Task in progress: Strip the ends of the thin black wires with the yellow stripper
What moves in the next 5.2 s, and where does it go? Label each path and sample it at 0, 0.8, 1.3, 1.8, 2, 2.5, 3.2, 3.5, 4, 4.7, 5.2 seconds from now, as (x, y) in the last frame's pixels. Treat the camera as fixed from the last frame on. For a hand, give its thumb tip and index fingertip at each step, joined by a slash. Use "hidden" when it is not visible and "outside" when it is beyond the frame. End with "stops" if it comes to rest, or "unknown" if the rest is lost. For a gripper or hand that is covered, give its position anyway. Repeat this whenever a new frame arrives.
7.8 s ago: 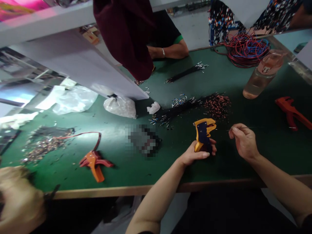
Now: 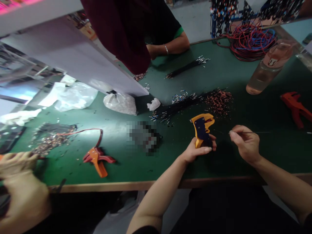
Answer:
yellow and blue wire stripper: (202, 129) (210, 137) (209, 138) (207, 136) (203, 132) (196, 128) (192, 125) (202, 130) (207, 133) (187, 123) (197, 125)
thin black wire: (258, 133) (248, 125) (246, 123) (249, 123) (250, 123) (247, 133) hidden hidden hidden hidden (258, 146)
left hand: (211, 151)/(214, 140) (214, 161)/(219, 148) (216, 157)/(214, 153) (216, 156)/(214, 152) (211, 154)/(215, 145) (206, 151)/(212, 132) (199, 146)/(209, 134) (206, 153)/(217, 143) (209, 156)/(218, 145) (196, 138)/(204, 128) (207, 147)/(211, 132)
right hand: (229, 132)/(230, 138) (231, 124)/(233, 129) (229, 126)/(232, 131) (229, 127)/(232, 131) (233, 125)/(235, 130) (224, 131)/(225, 138) (219, 134)/(215, 132) (216, 137)/(215, 138) (218, 133)/(220, 135) (214, 145)/(210, 139) (231, 137)/(223, 134)

